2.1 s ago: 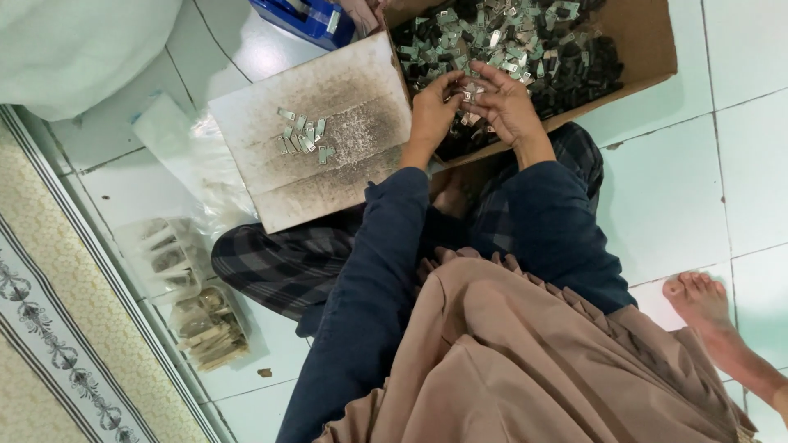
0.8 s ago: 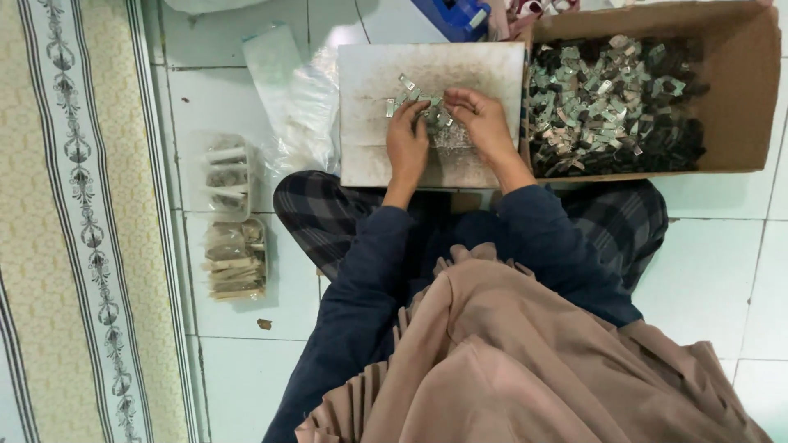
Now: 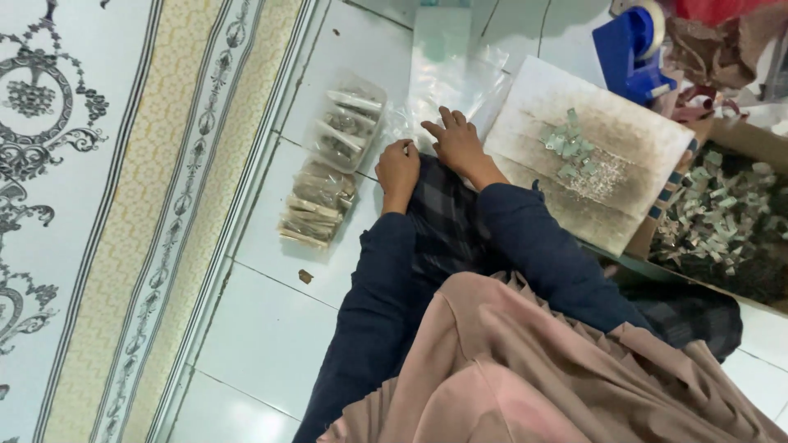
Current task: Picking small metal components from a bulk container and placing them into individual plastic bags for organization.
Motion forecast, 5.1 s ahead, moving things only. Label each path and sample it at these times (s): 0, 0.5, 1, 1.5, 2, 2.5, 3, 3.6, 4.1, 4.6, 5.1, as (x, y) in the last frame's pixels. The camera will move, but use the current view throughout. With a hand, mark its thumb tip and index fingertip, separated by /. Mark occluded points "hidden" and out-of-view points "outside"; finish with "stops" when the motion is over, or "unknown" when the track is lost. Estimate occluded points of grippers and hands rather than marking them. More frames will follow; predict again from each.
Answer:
clear plastic bag: hidden (458, 102) (563, 139) (642, 202) (593, 242) (591, 244) (571, 229) (591, 201) (561, 208) (572, 198) (579, 199)
handful of small metal components: (573, 148) (573, 148) (573, 148) (573, 148) (573, 148) (573, 148) (582, 145) (716, 199) stops
left hand: (409, 145)/(411, 143) (415, 144)/(412, 139) (440, 135)/(439, 119) (561, 209)/(562, 172) (605, 243)/(605, 205) (581, 249)/(593, 212) (561, 210)/(558, 191) (594, 168)/(595, 159) (578, 172)/(578, 165) (578, 162)/(575, 160) (567, 173)/(584, 182)
right hand: (437, 145)/(426, 125) (437, 123)/(437, 123) (569, 159)/(567, 145) (692, 217)/(682, 201) (594, 267)/(615, 255) (606, 250)/(614, 250) (590, 119)/(590, 109) (637, 183)/(656, 170) (588, 192)/(601, 174) (601, 144)/(601, 130) (601, 178)/(604, 169)

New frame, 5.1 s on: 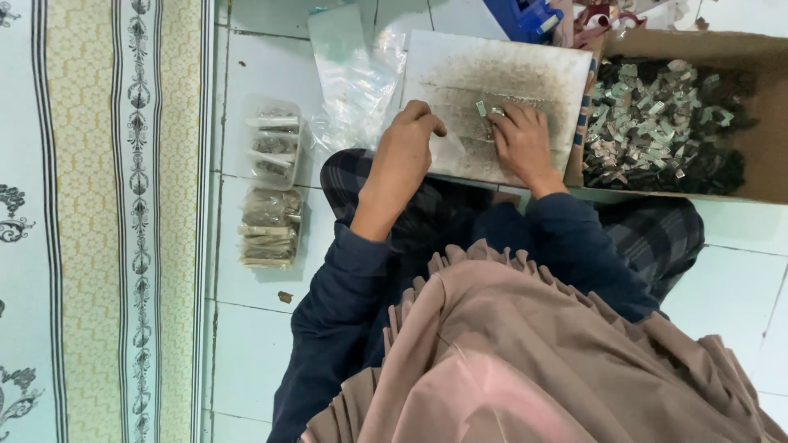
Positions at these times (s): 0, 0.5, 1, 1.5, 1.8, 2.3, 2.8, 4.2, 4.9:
clear plastic bag: (446, 150) (478, 139) (474, 138) (481, 135) (482, 127) (501, 142) (500, 133) (502, 131) (494, 136)
left hand: (426, 130)/(443, 133) (458, 134)/(476, 115) (442, 159)/(465, 113) (446, 160)/(471, 110) (457, 143)/(473, 104) (470, 171)/(492, 111) (480, 147)/(496, 108) (480, 143)/(493, 100) (474, 144)/(485, 107)
right hand: (491, 125)/(492, 116) (519, 123)/(540, 91) (513, 103)/(512, 90) (479, 110)/(485, 101) (527, 89)/(524, 81) (503, 116)/(511, 90) (550, 114)/(550, 102) (552, 101)/(557, 86) (533, 119)/(538, 113)

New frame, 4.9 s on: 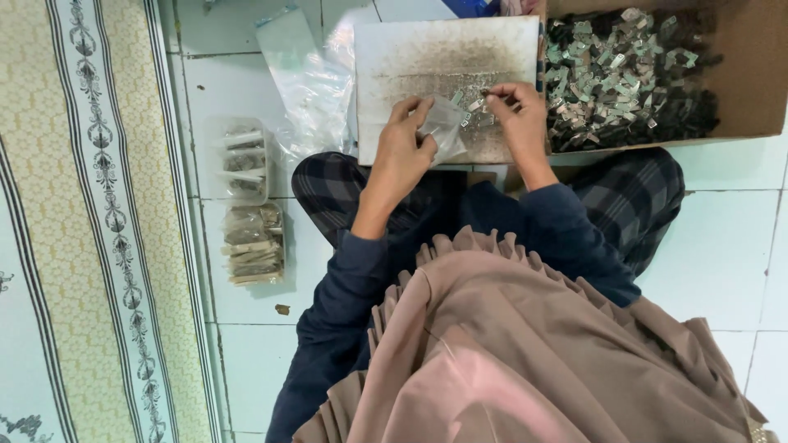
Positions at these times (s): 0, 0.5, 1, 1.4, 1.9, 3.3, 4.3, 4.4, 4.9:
clear plastic bag: (443, 126) (437, 117) (433, 121) (445, 119) (432, 131) (460, 123) (452, 111) (459, 115) (469, 109)
left hand: (424, 137)/(429, 97) (421, 138)/(426, 95) (415, 148)/(425, 96) (430, 131)/(433, 93) (411, 169)/(417, 103) (446, 139)/(453, 103) (436, 128)/(439, 88) (445, 131)/(448, 93) (449, 135)/(459, 79)
right hand: (488, 100)/(491, 92) (469, 94)/(463, 86) (467, 98)/(466, 93) (466, 93)/(460, 85) (457, 116)/(461, 109) (507, 94)/(508, 87) (509, 105)/(509, 95) (511, 97)/(511, 88) (506, 106)/(507, 88)

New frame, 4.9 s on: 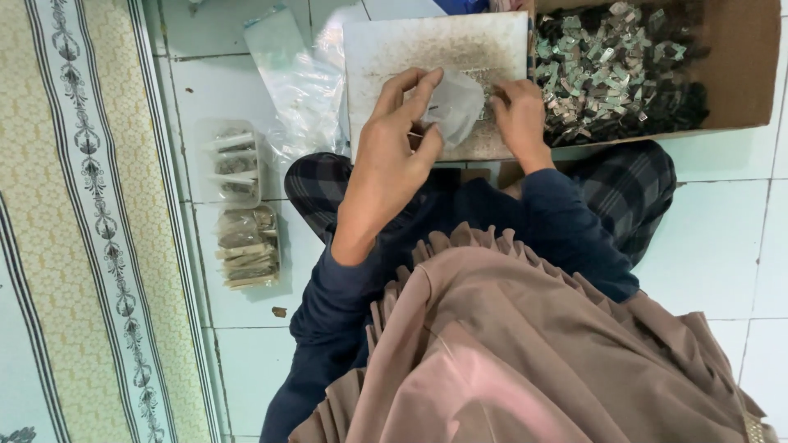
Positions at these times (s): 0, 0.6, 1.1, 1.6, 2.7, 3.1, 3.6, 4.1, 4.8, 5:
clear plastic bag: (453, 107) (458, 114) (448, 111) (446, 109) (447, 104) (453, 97) (453, 102) (450, 93) (456, 95) (455, 89)
left hand: (434, 134)/(442, 77) (442, 129)/(443, 96) (431, 142)/(435, 83) (431, 122)/(430, 85) (434, 119)/(436, 78) (438, 123)/(441, 71) (440, 123)/(441, 79) (434, 118)/(437, 67) (441, 115)/(443, 71) (438, 112)/(443, 63)
right hand: (495, 103)/(495, 84) (488, 90)/(490, 80) (478, 108)/(481, 101) (494, 83)/(492, 81) (506, 68)/(509, 63) (492, 86)/(492, 74) (492, 102)/(493, 96) (490, 95)/(494, 77) (481, 83)/(480, 74) (492, 68)/(492, 57)

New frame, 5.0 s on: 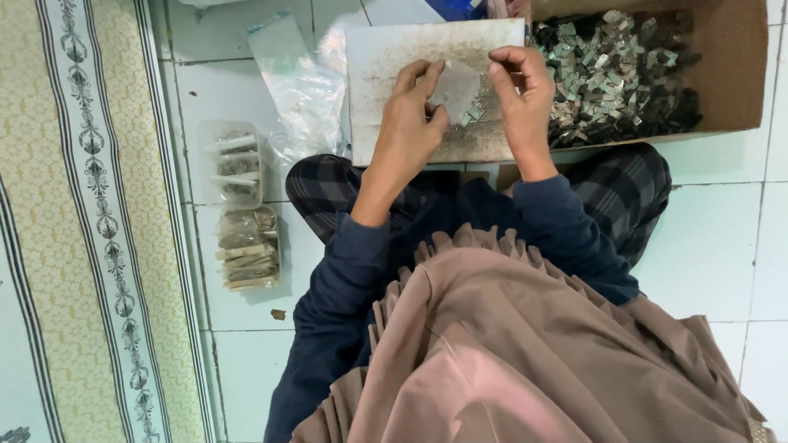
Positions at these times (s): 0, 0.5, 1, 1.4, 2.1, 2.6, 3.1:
left hand: (438, 114)/(444, 66) (431, 115)/(437, 67) (438, 111)/(440, 60) (435, 107)/(437, 50) (443, 126)/(446, 71) (443, 121)/(445, 75) (430, 120)/(432, 69)
right hand: (492, 71)/(492, 60) (477, 114)/(479, 106) (475, 84)/(478, 71) (489, 83)/(489, 73) (478, 115)/(482, 106) (482, 87)/(477, 74) (471, 110)/(480, 91)

